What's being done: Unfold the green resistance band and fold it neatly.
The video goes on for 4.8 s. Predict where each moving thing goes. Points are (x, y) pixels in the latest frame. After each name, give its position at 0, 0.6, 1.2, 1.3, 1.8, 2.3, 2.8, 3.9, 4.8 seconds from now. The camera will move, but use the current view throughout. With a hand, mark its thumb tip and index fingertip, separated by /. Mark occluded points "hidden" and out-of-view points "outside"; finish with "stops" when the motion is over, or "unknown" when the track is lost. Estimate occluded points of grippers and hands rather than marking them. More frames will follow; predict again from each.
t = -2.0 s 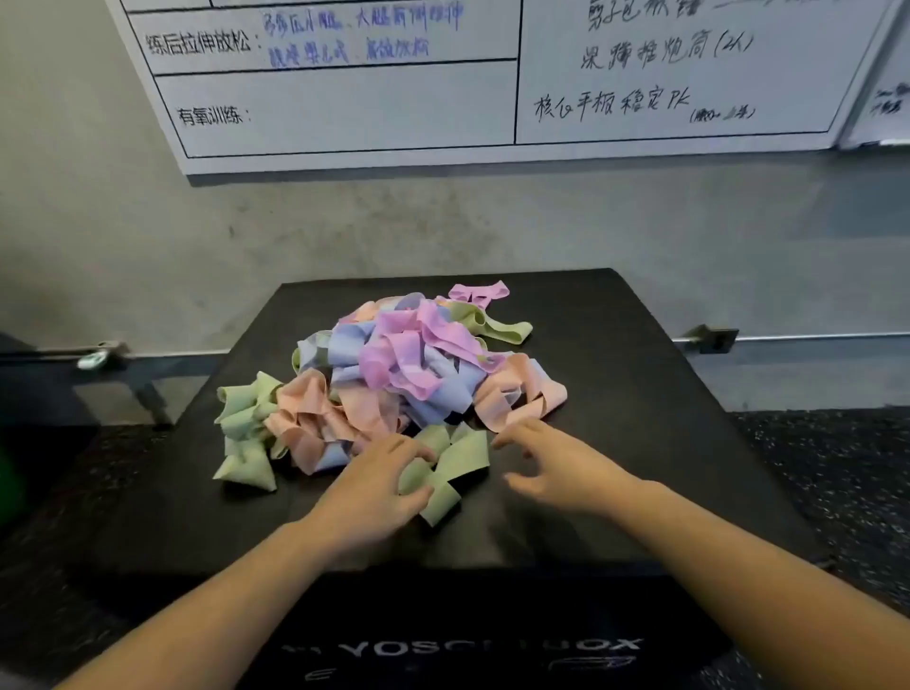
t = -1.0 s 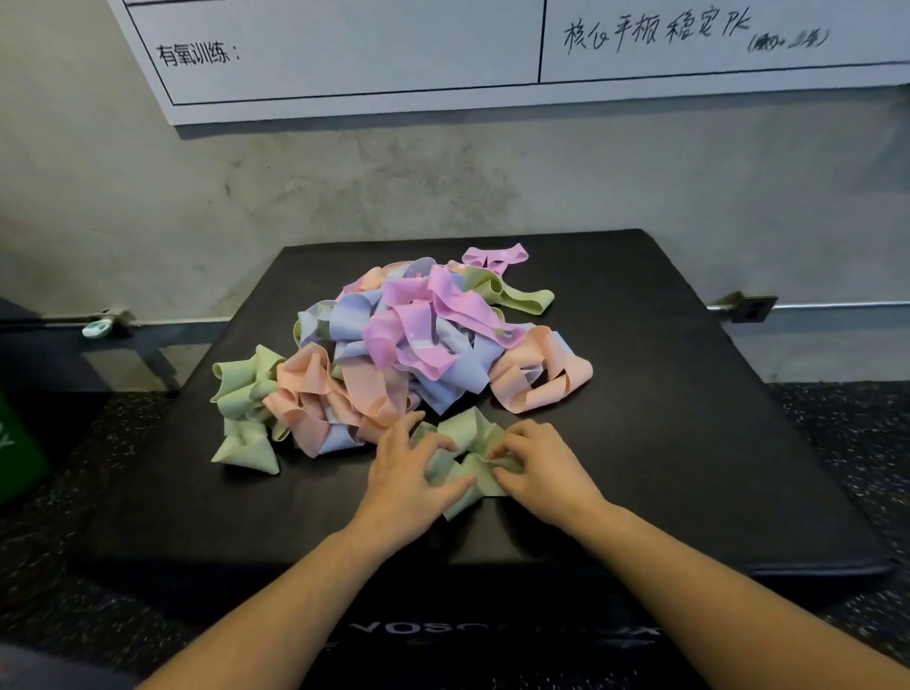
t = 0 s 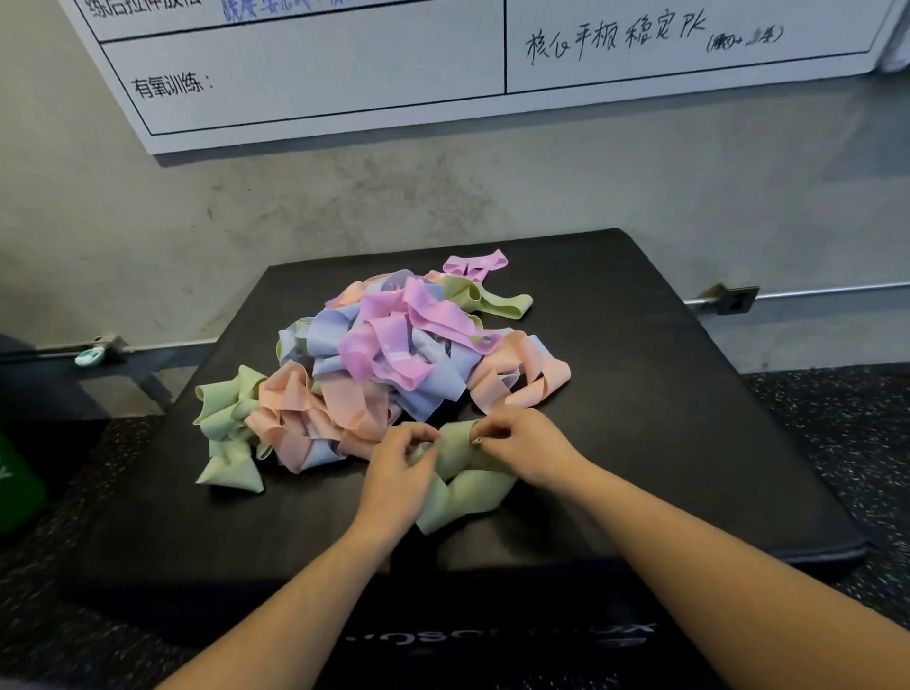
light green resistance band: (462, 477) (518, 517) (516, 544) (526, 528) (563, 549) (568, 510) (545, 480) (516, 459) (530, 482)
left hand: (435, 450)/(442, 438) (517, 470)/(513, 440) (499, 461)/(526, 462) (490, 456)/(512, 467) (557, 447)/(562, 449) (578, 471)/(576, 439) (525, 412)/(552, 398) (464, 432)/(514, 407) (463, 436)/(501, 449)
right hand: (481, 444)/(468, 446) (515, 423)/(514, 421) (541, 467)/(534, 449) (548, 465)/(549, 456) (573, 427)/(573, 425) (570, 395)/(572, 383) (548, 443)/(573, 365) (543, 473)/(552, 483) (576, 471)/(566, 485)

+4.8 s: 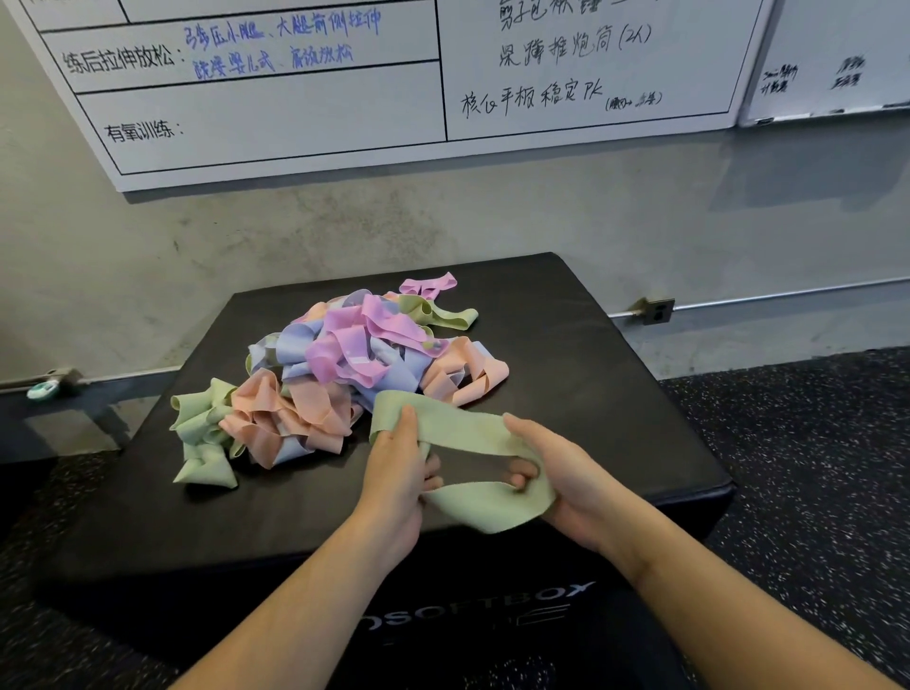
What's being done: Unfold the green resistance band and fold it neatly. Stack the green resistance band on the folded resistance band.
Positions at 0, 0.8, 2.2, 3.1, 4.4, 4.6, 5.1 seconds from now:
light green resistance band: (462, 438) (443, 419) (446, 418) (531, 397) (545, 390) stops
left hand: (409, 408)/(439, 416) (411, 380)/(443, 371) (385, 388)/(390, 379) (503, 355)/(489, 339) (450, 425)/(460, 418) (401, 449)/(414, 441) (312, 443)/(308, 414)
right hand: (496, 426)/(489, 438) (505, 435)/(503, 438) (537, 448)/(526, 441) (604, 467)/(592, 462) (542, 456)/(527, 449) (498, 452)/(482, 445) (366, 420)/(347, 413)

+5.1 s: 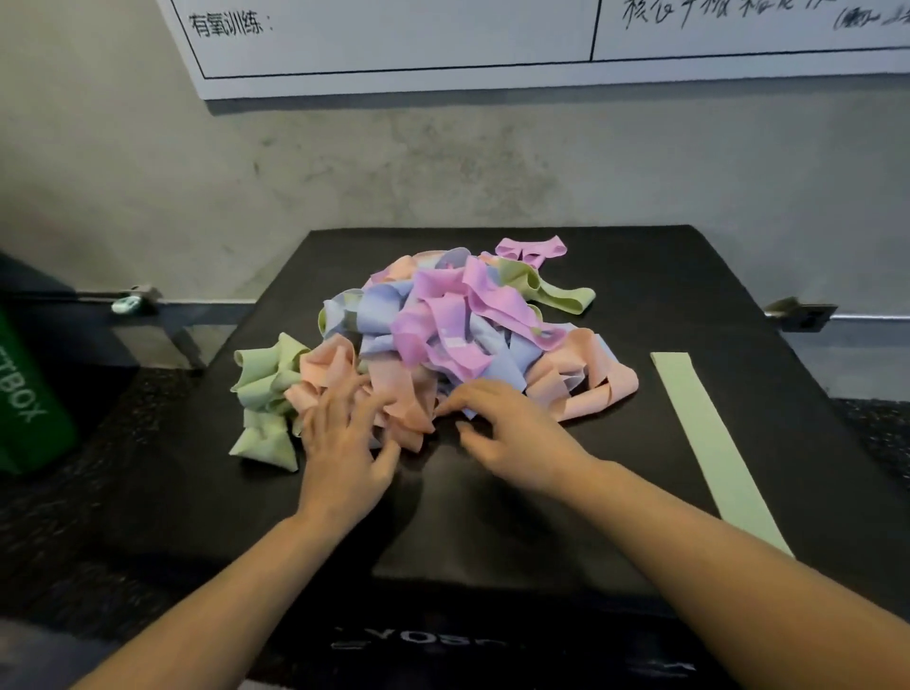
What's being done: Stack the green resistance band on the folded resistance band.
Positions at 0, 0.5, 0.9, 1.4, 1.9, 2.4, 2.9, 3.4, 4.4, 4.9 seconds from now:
light green resistance band: (267, 373) (267, 373) (271, 376) (264, 373) (336, 353) (486, 453) (583, 504) (649, 628) (673, 660) (656, 670)
left hand: (390, 441)/(388, 403) (338, 414)/(297, 382) (281, 408)/(261, 400) (218, 366)/(215, 368) (283, 377)/(279, 375) (443, 457)/(486, 450) (609, 511)/(618, 506) (698, 665)/(729, 665) (577, 648)/(638, 637) (539, 668)/(565, 616)
right hand: (463, 430)/(440, 416) (341, 381)/(309, 365) (330, 412)/(300, 383) (320, 411)/(305, 377) (341, 367)/(352, 324) (508, 459)/(515, 442) (638, 537)/(637, 485) (761, 602)/(758, 584) outside/(847, 686) outside

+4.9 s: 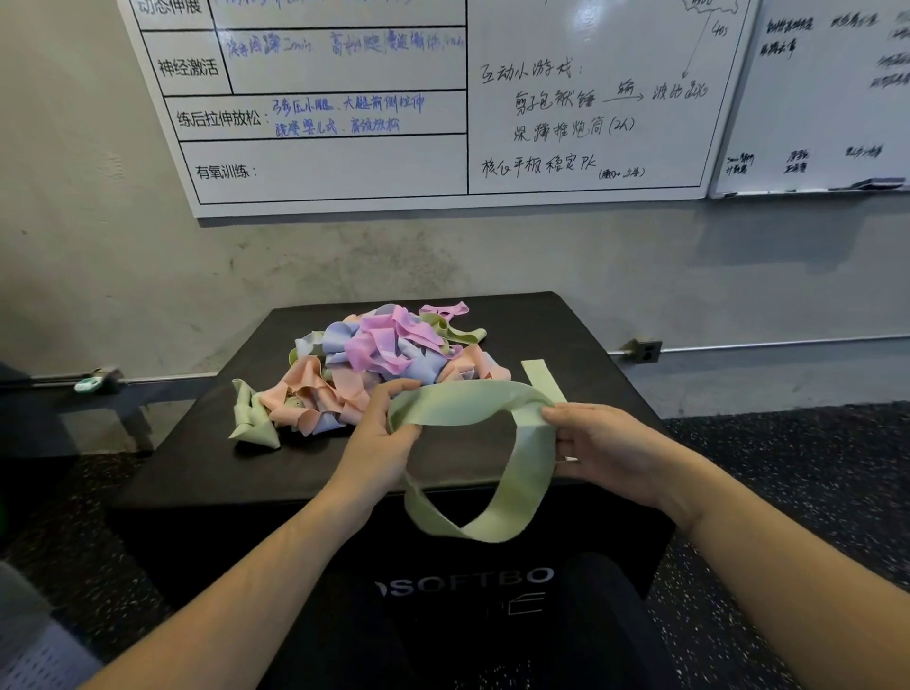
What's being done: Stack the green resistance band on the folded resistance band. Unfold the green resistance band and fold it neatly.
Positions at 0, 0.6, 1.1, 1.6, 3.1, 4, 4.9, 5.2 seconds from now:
light green resistance band: (483, 448) (490, 461) (505, 442) (501, 442) (495, 412) (546, 381) (558, 413) (552, 398)
left hand: (419, 416)/(424, 381) (431, 445)/(445, 411) (486, 438)/(498, 421) (504, 407)/(508, 405) (460, 388)/(475, 379) (528, 353)/(509, 347) (528, 363)/(531, 350) (537, 353)/(542, 345)
right hand: (539, 417)/(518, 425) (538, 417)/(518, 408) (516, 352)/(501, 347) (515, 358)/(507, 359) (556, 445)/(543, 418) (594, 429)/(585, 421) (580, 452)/(573, 451) (584, 439)/(578, 426)

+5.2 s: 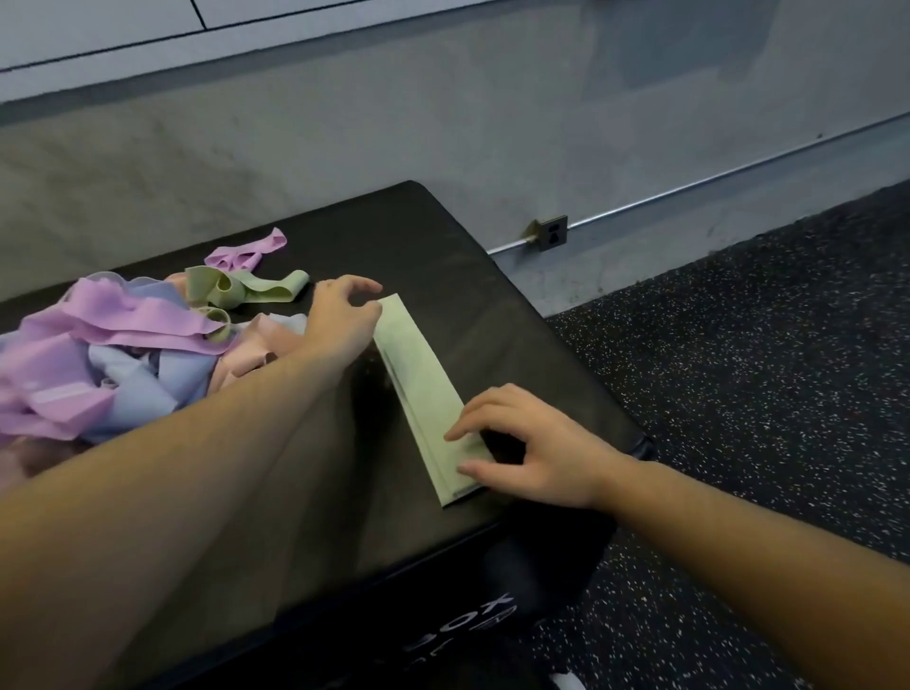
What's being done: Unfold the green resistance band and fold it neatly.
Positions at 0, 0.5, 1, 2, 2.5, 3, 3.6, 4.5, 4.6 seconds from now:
light green resistance band: outside outside outside outside outside (62, 555) (189, 609) (111, 637) (110, 648)
left hand: (372, 298)/(378, 281) (209, 475)/(232, 465) outside outside outside outside/(55, 554) (59, 512)/(79, 489) (24, 540)/(28, 420) (23, 538)/(94, 428)
right hand: (460, 463)/(448, 435) (354, 465)/(318, 465) (16, 615)/outside outside outside outside outside/(50, 457) (79, 643)/outside outside

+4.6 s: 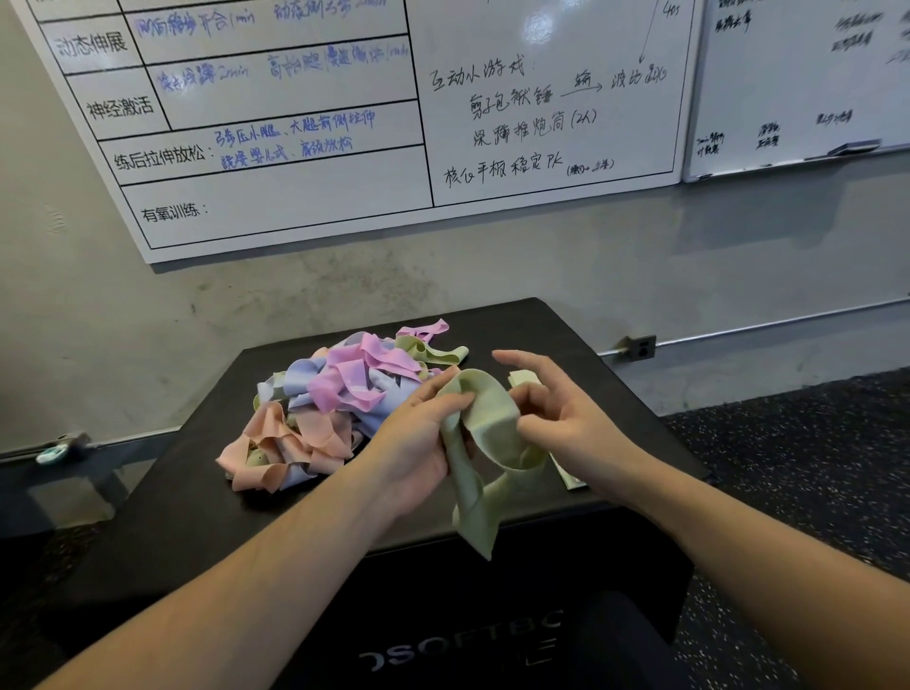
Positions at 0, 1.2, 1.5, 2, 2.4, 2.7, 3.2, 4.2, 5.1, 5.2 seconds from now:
light green resistance band: (488, 444) (488, 441) (467, 435) (475, 450) (472, 451) (469, 449) (464, 447) (460, 453) (480, 455) (482, 458)
left hand: (475, 398)/(479, 376) (478, 414)/(488, 411) (447, 416)/(460, 413) (446, 421)/(447, 414) (423, 416)/(420, 414) (426, 403)/(428, 399) (400, 404)/(394, 397) (382, 399)/(375, 393) (389, 400)/(384, 392) (384, 402)/(382, 396)
right hand: (518, 426)/(484, 366) (503, 384)/(520, 365) (495, 490)/(484, 437) (500, 440)/(535, 440) (519, 449)/(541, 440) (542, 446)/(532, 426) (513, 446)/(533, 443) (515, 458)/(510, 433) (551, 489)/(536, 461) (567, 481)/(535, 454)

